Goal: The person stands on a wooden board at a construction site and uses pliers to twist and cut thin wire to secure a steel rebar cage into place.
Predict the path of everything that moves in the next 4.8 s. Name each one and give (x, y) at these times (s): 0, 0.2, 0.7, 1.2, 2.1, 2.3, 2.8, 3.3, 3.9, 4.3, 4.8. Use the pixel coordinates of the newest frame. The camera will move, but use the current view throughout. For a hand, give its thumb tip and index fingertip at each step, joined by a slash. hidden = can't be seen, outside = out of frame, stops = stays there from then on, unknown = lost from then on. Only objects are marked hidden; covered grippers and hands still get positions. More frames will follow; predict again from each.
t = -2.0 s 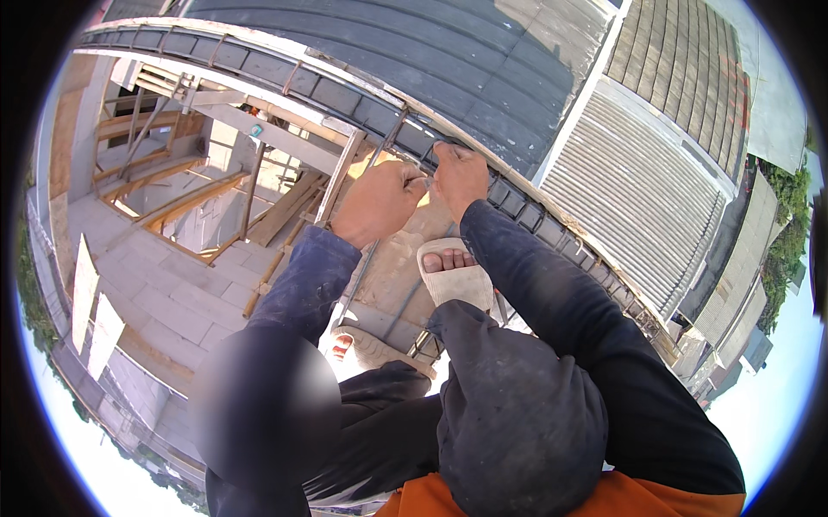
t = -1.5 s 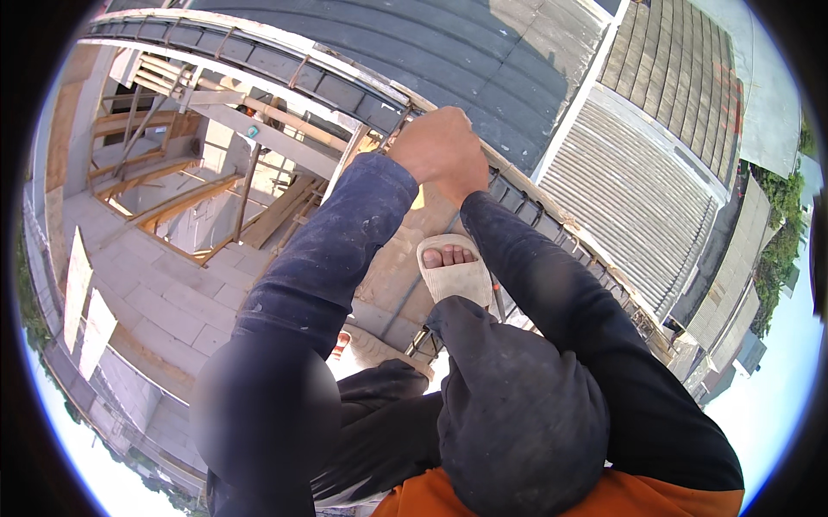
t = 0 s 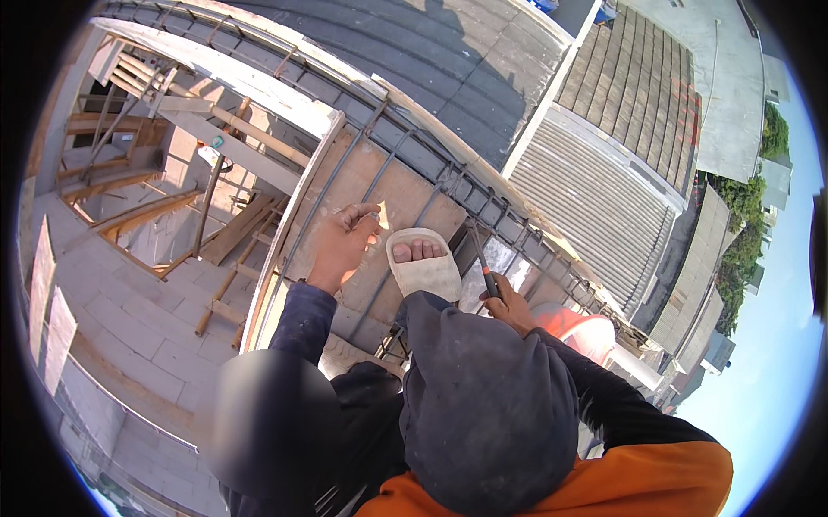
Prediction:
metal pliers with orange-banded handles: (486, 271) (463, 264) (425, 185) (410, 155) (411, 147) (415, 159) (414, 163) (413, 158) (426, 151) stops
thin tie wire: (369, 211) (421, 230) hidden hidden hidden hidden hidden hidden (420, 149) hidden hidden
left hand: (372, 220)/(377, 213) (428, 237)/(431, 240) (421, 163)/(431, 176) (421, 146)/(437, 157) (426, 118)/(437, 126) (444, 127)/(454, 140) (436, 132)/(448, 145) (437, 130)/(452, 142) (412, 156)/(429, 166) (434, 131)/(452, 131) (447, 122)/(465, 132)
right hand: (489, 299)/(490, 283) (480, 293)/(474, 288) (476, 210)/(481, 198) (469, 151)/(488, 153) (473, 194)/(460, 128) (460, 211)/(464, 137) (452, 175)/(463, 138) (452, 198)/(463, 135) (492, 135)/(476, 153) (481, 169)/(486, 133) (487, 131)/(466, 161)

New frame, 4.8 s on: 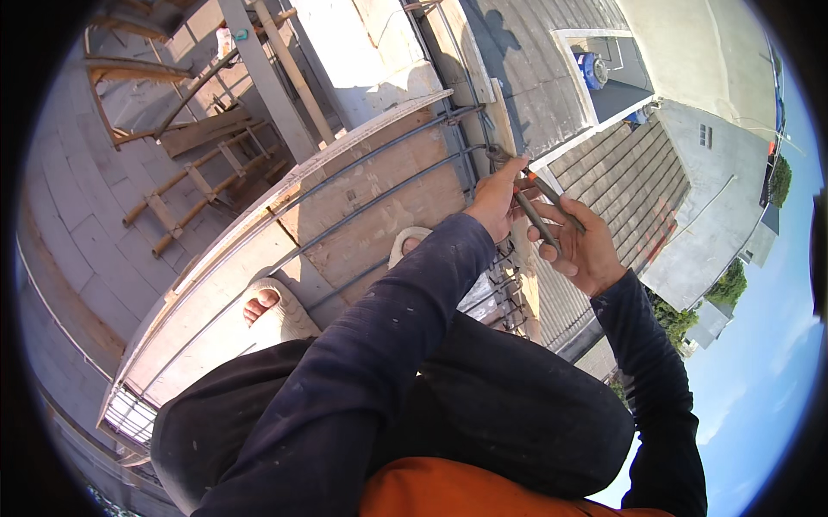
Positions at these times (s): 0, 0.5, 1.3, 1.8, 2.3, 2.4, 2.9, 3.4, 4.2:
metal pliers with orange-banded handles: (533, 191) (527, 200) (522, 201) (518, 213) (525, 194) (521, 191) (524, 189) (493, 263) hidden
thin tie wire: hidden hidden hidden hidden hidden hidden hidden (473, 167) (450, 216)
left hand: (522, 159)/(528, 175) (520, 158)/(524, 168) (514, 161)/(517, 172) (526, 171)/(526, 183) (524, 166)/(514, 186) (514, 162)/(509, 181) (513, 164)/(516, 157) (467, 171)/(474, 167) (415, 213)/(420, 207)
right hand: (566, 194)/(528, 204) (526, 231)/(548, 194) (531, 211)/(521, 213) (510, 234)/(526, 232) (528, 218)/(549, 204) (530, 217)/(543, 206) (533, 209)/(535, 204) (490, 284)/(497, 264) (473, 250)/(480, 228)

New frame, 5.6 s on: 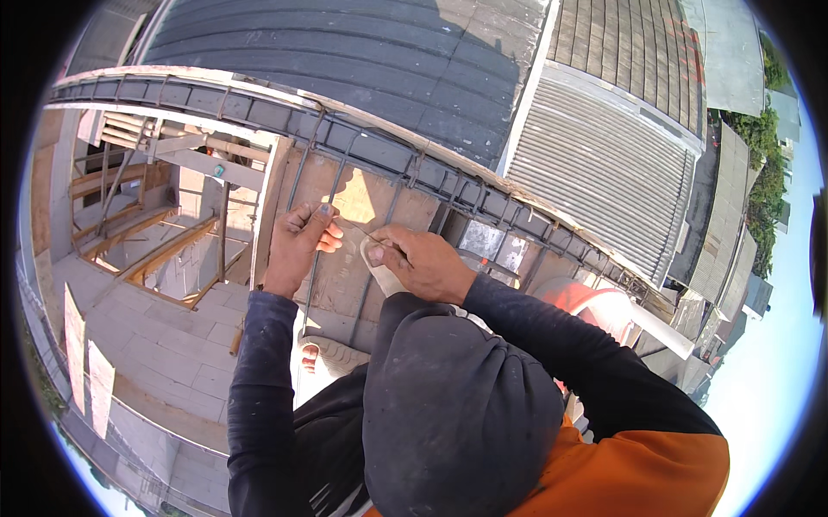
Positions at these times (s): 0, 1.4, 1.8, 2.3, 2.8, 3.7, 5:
thin tie wire: (354, 229) (349, 172) (338, 158) (322, 150) (323, 149) (354, 155) (346, 159)
left hand: (329, 206)/(337, 216) (333, 161)/(335, 163) (334, 162)/(336, 165) (343, 158)/(344, 160) (344, 159)/(343, 159) (339, 153)/(339, 155) (348, 173)/(338, 159)
right hand: (384, 248)/(382, 241) (369, 188)/(360, 188) (371, 164)/(355, 169) (337, 129)/(334, 125) (334, 128)/(335, 130) (374, 167)/(375, 160) (354, 154)/(370, 153)

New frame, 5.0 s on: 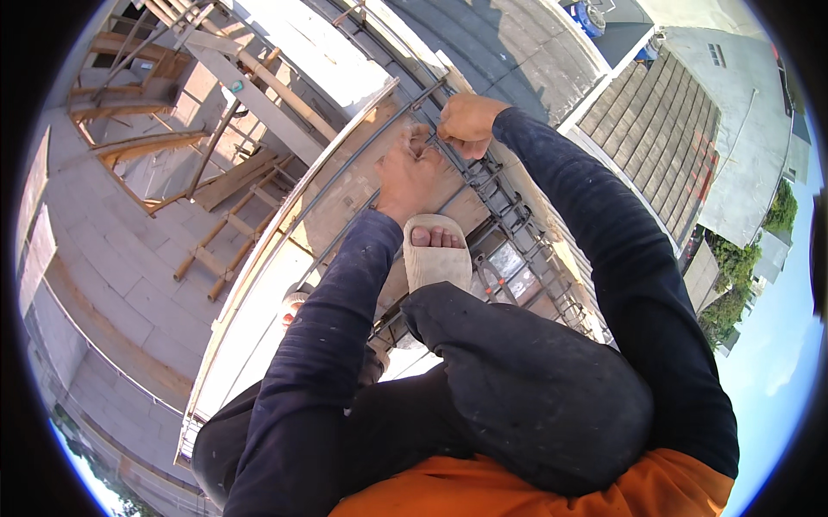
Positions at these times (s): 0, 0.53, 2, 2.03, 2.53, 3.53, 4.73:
thin tie wire: (433, 136) (436, 117) (487, 192) (485, 191) (501, 207) (492, 198) hidden
left hand: (434, 150)/(424, 132) (421, 110)/(417, 105) (473, 132)/(467, 148) (474, 129)/(468, 147) (515, 131)/(487, 164) (511, 141)/(500, 171) (526, 169)/(499, 191)
right hand: (444, 135)/(456, 142) (443, 131)/(454, 134) (485, 202)/(486, 187) (484, 203)/(486, 188) (502, 213)/(501, 199) (497, 204)/(496, 192) (490, 293)/(496, 273)

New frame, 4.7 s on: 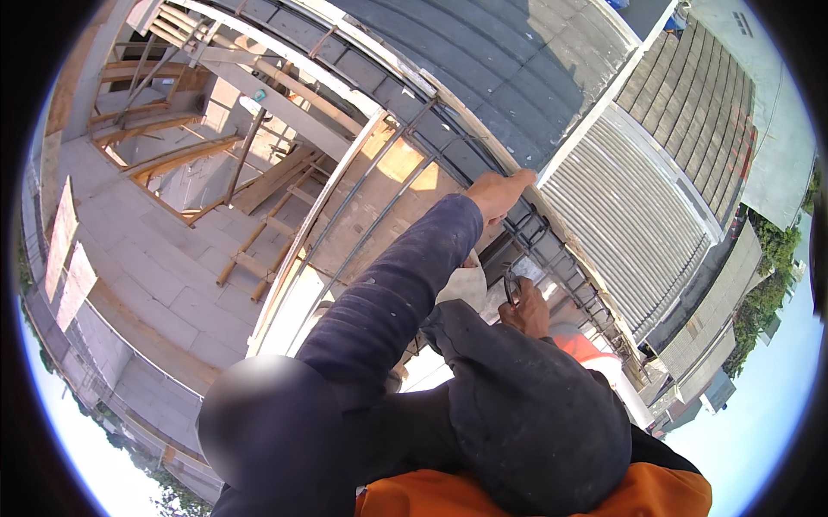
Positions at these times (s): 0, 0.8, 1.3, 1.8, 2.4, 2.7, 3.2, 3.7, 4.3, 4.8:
metal pliers with orange-banded handles: (512, 290) (503, 173) (487, 149) (496, 174) (479, 143) (463, 132) (425, 106) (514, 168) (500, 157) (456, 152)
left hand: (536, 181)/(512, 202) (431, 184)/(426, 161) (436, 185)/(434, 159) (438, 192)/(432, 164) (483, 172)/(459, 131) (479, 142)/(457, 110) (409, 116)/(404, 89) (512, 171)/(506, 128) (513, 161)/(503, 117) (444, 155)/(445, 118)
right hand: (509, 303)/(516, 281) (527, 196)/(519, 169) (509, 168)/(511, 143) (495, 185)/(532, 184) (513, 172)/(530, 145) (490, 105)/(443, 86) (459, 49)/(428, 58) (521, 177)/(551, 177) (488, 157)/(538, 156) (522, 135)/(526, 118)

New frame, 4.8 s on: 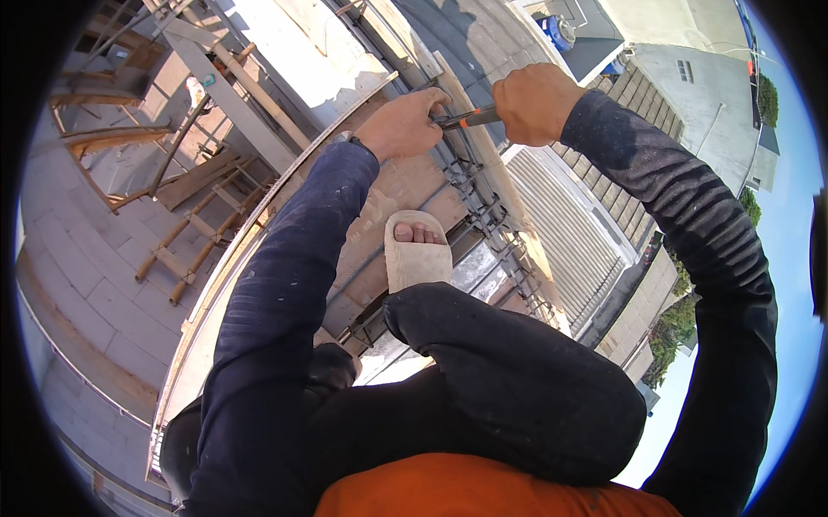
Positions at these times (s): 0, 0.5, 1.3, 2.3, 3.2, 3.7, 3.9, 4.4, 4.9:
metal pliers with orange-banded handles: (468, 120) (472, 124) (463, 282) (464, 281) (464, 281) hidden hidden hidden hidden
thin tie wire: hidden (450, 141) (382, 179) (473, 219) (462, 195) (457, 190) stops
left hand: (440, 130)/(442, 101) (463, 142)/(474, 149) (392, 177)/(395, 189) (457, 131)/(449, 139) (460, 157)/(458, 161) stops
right hand: (520, 118)/(523, 106) (521, 127)/(531, 123) (460, 306)/(475, 297) (487, 218)/(483, 221) (473, 201)/(463, 201) (466, 193)/(454, 191) stops

